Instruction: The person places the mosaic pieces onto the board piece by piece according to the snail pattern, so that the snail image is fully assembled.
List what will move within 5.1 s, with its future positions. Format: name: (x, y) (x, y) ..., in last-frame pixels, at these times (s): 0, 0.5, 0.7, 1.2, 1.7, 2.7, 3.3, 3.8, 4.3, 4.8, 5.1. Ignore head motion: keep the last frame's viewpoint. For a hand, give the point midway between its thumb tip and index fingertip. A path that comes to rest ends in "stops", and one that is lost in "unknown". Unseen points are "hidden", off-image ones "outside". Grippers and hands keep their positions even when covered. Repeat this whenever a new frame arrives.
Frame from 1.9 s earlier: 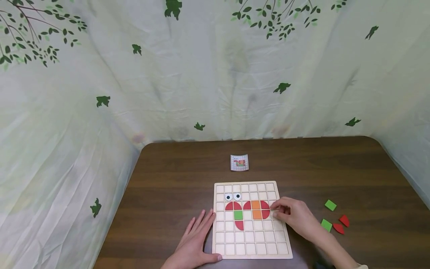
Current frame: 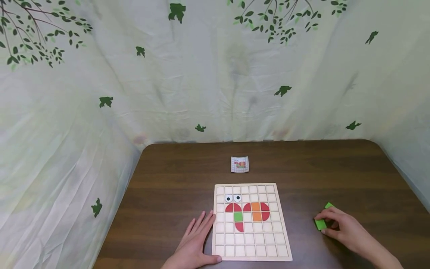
green square mosaic tile: (320, 223) (307, 218) (297, 215) (270, 221) (260, 225) stops
right hand: (311, 225) (299, 219) (289, 216) (262, 220) (253, 226) (256, 226) (288, 219) (317, 208) (320, 209) (315, 208) (311, 206)

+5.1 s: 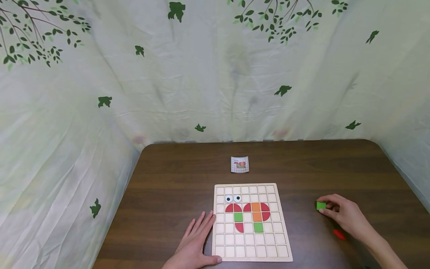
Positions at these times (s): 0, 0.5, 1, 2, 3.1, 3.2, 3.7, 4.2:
green square mosaic tile: (321, 205) (304, 205) (281, 209) (248, 226) stops
right hand: (311, 206) (296, 206) (274, 208) (242, 226) (257, 224) (262, 224) (295, 223) (321, 228)

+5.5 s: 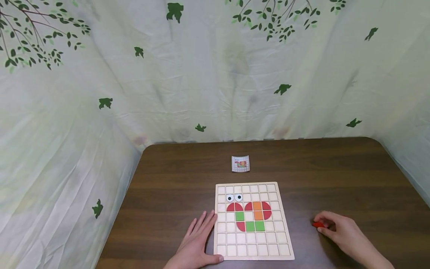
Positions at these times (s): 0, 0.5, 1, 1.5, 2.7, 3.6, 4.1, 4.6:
red quarter-circle mosaic tile: (318, 224) (303, 215) (289, 211) (273, 220) (269, 226) stops
right hand: (309, 227) (294, 217) (281, 212) (265, 221) (261, 226) (271, 226) (301, 218) (329, 219)

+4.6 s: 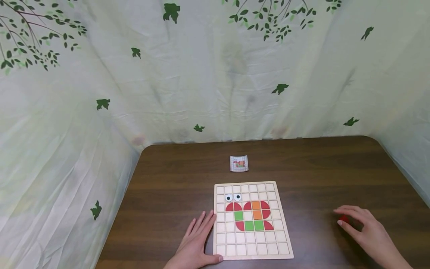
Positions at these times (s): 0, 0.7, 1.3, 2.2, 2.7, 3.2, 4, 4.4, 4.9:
red quarter-circle mosaic tile: (345, 219) (344, 219) (321, 213) (314, 208) (311, 209) (300, 206) (265, 213) (254, 214) (248, 214)
right hand: (327, 217) (332, 220) (312, 214) (306, 208) (306, 210) (293, 208) (256, 214) (245, 214) (240, 213)

